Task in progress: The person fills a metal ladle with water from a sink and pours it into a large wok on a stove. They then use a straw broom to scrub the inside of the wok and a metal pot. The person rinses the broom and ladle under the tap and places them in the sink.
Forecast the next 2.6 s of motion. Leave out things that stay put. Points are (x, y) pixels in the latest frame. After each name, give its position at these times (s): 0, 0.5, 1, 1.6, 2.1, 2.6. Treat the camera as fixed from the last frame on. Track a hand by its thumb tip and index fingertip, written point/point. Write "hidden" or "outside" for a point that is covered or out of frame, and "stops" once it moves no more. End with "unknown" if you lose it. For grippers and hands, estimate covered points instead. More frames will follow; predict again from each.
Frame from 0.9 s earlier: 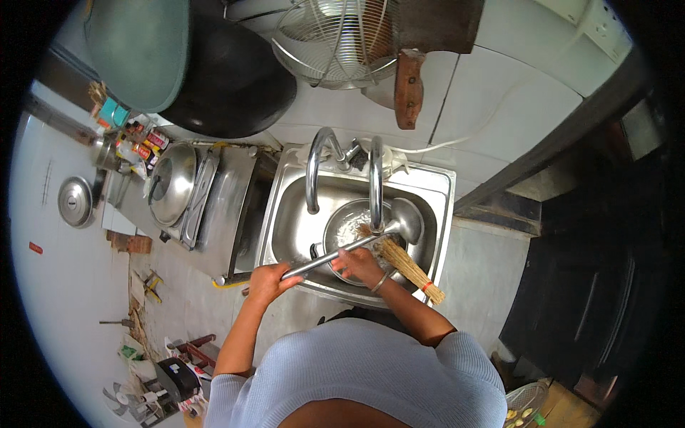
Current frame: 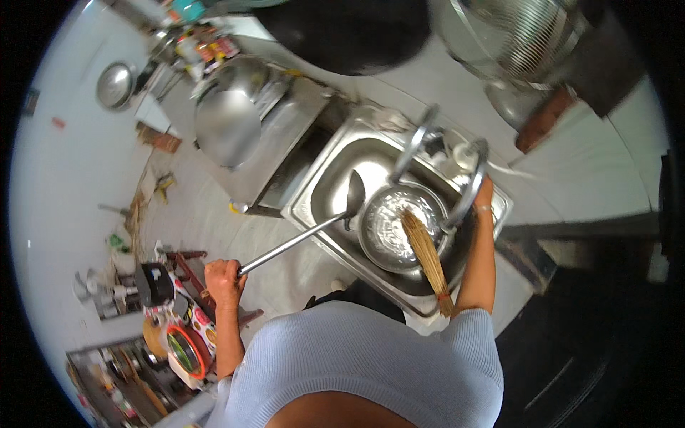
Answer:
long-handled metal ladle: (300, 238) (248, 245) (185, 246) (154, 214) (146, 178) (156, 156)
left hand: (244, 273)/(237, 271) (216, 281)/(210, 283) (193, 276)/(190, 282) (163, 215)/(166, 221) (155, 199)/(154, 203) (151, 178)/(150, 177)
right hand: (470, 179)/(475, 171) (498, 170)/(499, 167) (450, 225)/(450, 223) (170, 217)/(171, 216) (167, 178)/(169, 177) (161, 159)/(164, 160)

